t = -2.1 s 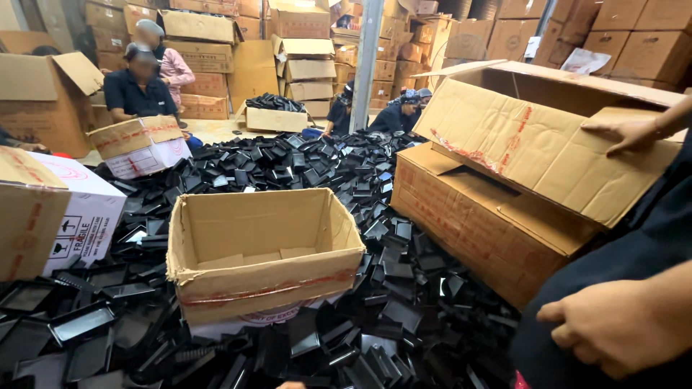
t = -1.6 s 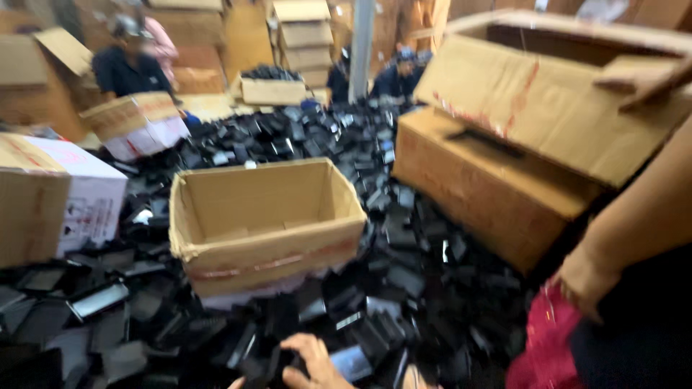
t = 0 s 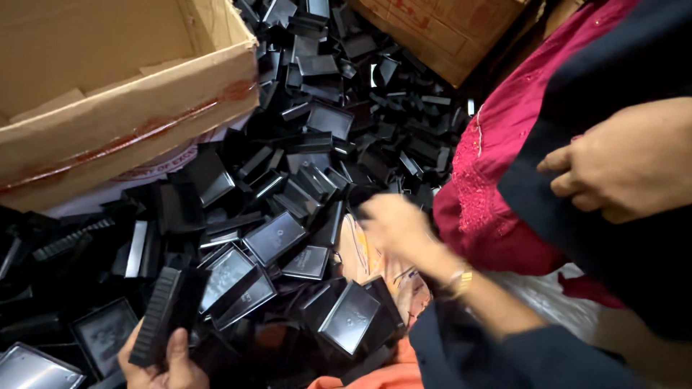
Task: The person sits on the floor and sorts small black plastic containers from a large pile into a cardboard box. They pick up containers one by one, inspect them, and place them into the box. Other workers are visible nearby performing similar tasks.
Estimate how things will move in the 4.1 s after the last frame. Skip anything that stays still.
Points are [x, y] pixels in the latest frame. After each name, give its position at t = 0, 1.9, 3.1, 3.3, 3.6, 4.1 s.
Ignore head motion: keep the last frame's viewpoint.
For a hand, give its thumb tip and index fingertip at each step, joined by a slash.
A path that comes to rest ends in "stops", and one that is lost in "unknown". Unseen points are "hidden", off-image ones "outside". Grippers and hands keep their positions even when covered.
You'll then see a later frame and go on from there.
black plastic container: [169, 316] [72, 75] [48, 106] [48, 106] hidden hidden
black plastic container: hidden hidden [127, 328] [169, 315] [242, 306] [248, 285]
right hand: [367, 238]/[371, 219] [160, 195]/[125, 156] [246, 340]/[234, 313] [249, 325]/[216, 298] [282, 322]/[248, 286] [276, 298]/[250, 225]

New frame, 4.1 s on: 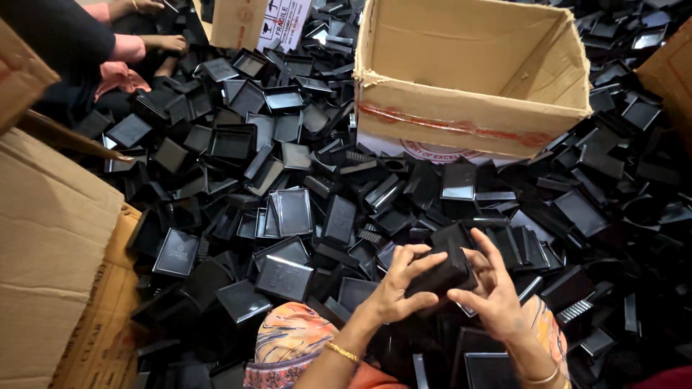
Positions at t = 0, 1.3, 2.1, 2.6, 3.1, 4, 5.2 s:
black plastic container: [441, 270] [489, 55] hidden hidden hidden hidden hidden
black plastic container: hidden hidden [417, 235] [437, 242] [445, 143] hidden hidden
black plastic container: hidden hidden hidden hidden hidden [426, 214] [487, 243]
ribbed black plastic container half: hidden hidden hidden hidden hidden [372, 232] [417, 261]
left hand: [434, 303]/[438, 255] [336, 214]/[325, 202] [403, 260]/[402, 216] [426, 281]/[422, 232] [385, 230]/[369, 204] [359, 249]/[354, 246] [391, 243]/[390, 228]
right hand: [451, 298]/[472, 234] [460, 140]/[478, 109] [437, 256]/[449, 202] [458, 235]/[466, 205] [471, 160]/[470, 140] [418, 239]/[416, 219] [466, 253]/[488, 219]

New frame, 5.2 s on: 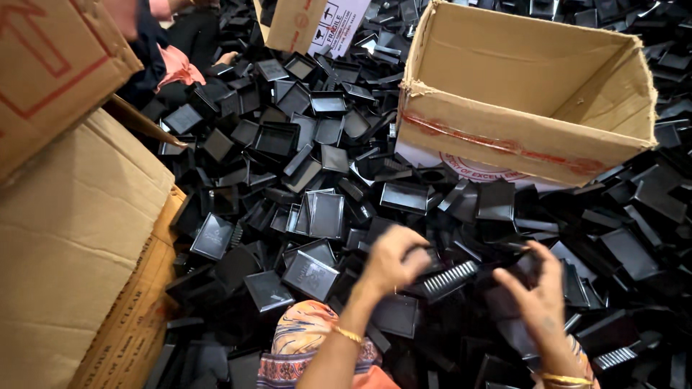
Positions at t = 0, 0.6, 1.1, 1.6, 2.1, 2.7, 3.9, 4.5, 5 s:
black plastic container: [521, 270] [528, 280] [465, 269] [470, 269] [478, 264] [468, 269] hidden hidden hidden
ribbed black plastic container half: [446, 278] [373, 201] [373, 201] [373, 201] [373, 201] [373, 201] [370, 197] [452, 251] [482, 246]
black plastic container half: [404, 198] [404, 198] [404, 198] [404, 198] [404, 198] [404, 198] [408, 208] [465, 250] [485, 249]
left hand: [420, 255]/[420, 240] [368, 204]/[348, 198] [417, 244]/[410, 234] [461, 293]/[457, 267] [468, 299]/[453, 277] [462, 298]/[465, 267] [379, 198]/[362, 199] [458, 276]/[438, 245] [470, 289]/[462, 239]
right hand: [496, 278]/[524, 245] [509, 289]/[532, 255] [474, 284]/[479, 255] [483, 276]/[490, 244] [494, 271]/[500, 239] [482, 287]/[488, 245] [415, 234]/[417, 211] [471, 263]/[486, 223] [498, 243]/[507, 220]

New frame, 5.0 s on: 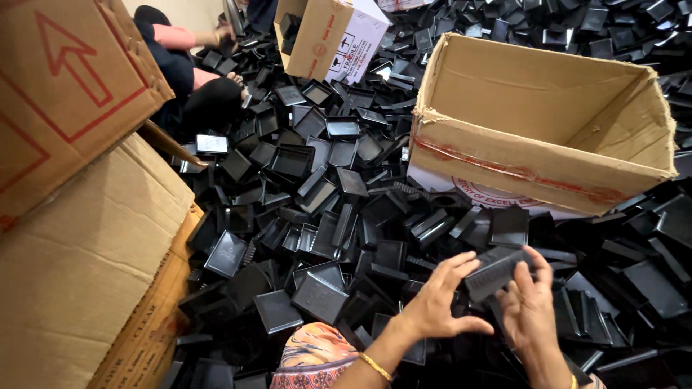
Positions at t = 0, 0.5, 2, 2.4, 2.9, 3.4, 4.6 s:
ribbed black plastic container half: [495, 273] [460, 254] hidden hidden hidden hidden hidden
black plastic container half: [497, 277] [461, 258] hidden hidden hidden hidden hidden
black plastic container: hidden hidden [376, 226] [443, 261] [459, 274] [452, 254] hidden
left hand: [483, 318]/[474, 265] [445, 277]/[436, 245] [377, 223]/[360, 213] [441, 287]/[437, 249] [458, 308]/[459, 259] [430, 268]/[427, 246] [454, 314]/[448, 264]
right hand: [512, 270]/[522, 247] [485, 264]/[487, 243] [443, 263]/[434, 239] [450, 286]/[467, 232] [470, 275]/[477, 236] [475, 256]/[477, 232] [459, 324]/[470, 261]

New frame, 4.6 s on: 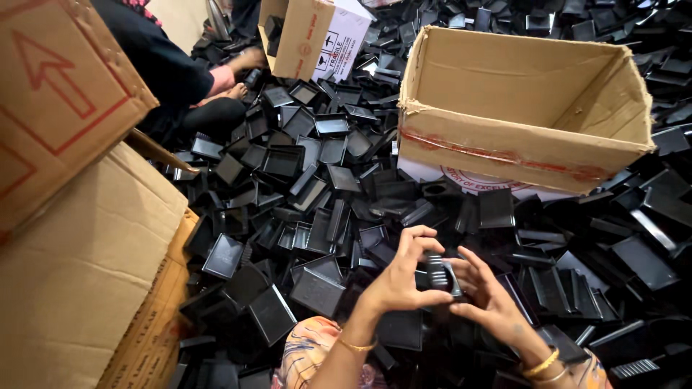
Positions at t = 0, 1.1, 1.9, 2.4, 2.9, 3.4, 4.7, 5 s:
black plastic container: [439, 277] [453, 260] hidden hidden hidden hidden hidden hidden
black plastic container: hidden hidden [401, 216] [459, 266] [438, 261] [460, 254] hidden hidden
black plastic container: hidden hidden hidden hidden hidden hidden [367, 196] [433, 237]
left hand: [446, 300]/[438, 251] [437, 273]/[431, 247] [374, 207]/[360, 205] [374, 237]/[363, 220] [440, 281]/[432, 241] [452, 284]/[445, 243] [365, 210]/[363, 197] [423, 253]/[443, 237]
right hand: [453, 309]/[461, 248] [476, 260]/[474, 240] [399, 235]/[412, 206] [451, 285]/[458, 242] [449, 270]/[453, 233] [470, 254]/[473, 225] [399, 229]/[405, 214] [461, 218]/[437, 223]

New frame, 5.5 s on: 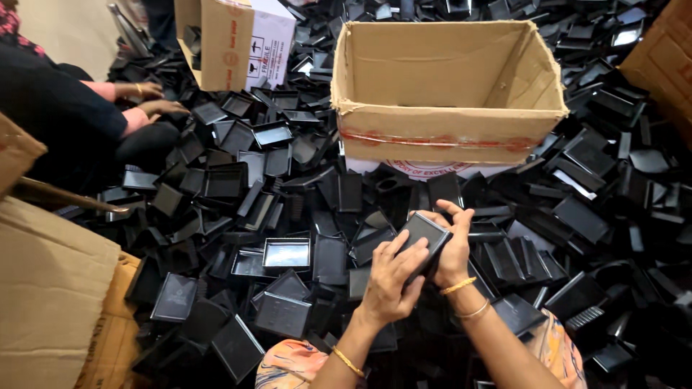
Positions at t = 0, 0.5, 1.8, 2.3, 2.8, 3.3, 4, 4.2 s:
black plastic container: [423, 243] [417, 245] [443, 67] [440, 103] [440, 103] [440, 103] hidden hidden
black plastic container: hidden hidden hidden hidden [291, 210] [400, 303] [429, 350] [439, 349]
left hand: [421, 280]/[423, 255] [416, 283]/[416, 264] [296, 200]/[287, 193] [316, 201]/[301, 194] [300, 202]/[286, 199] [385, 342]/[376, 330] outside/[439, 362] outside/[444, 361]
right hand: [472, 213]/[439, 205] [473, 211]/[431, 209] [409, 155]/[417, 126] [390, 270]/[382, 246] [398, 337]/[396, 302] [419, 337]/[421, 285] [446, 378]/[452, 305] [447, 378]/[455, 302]

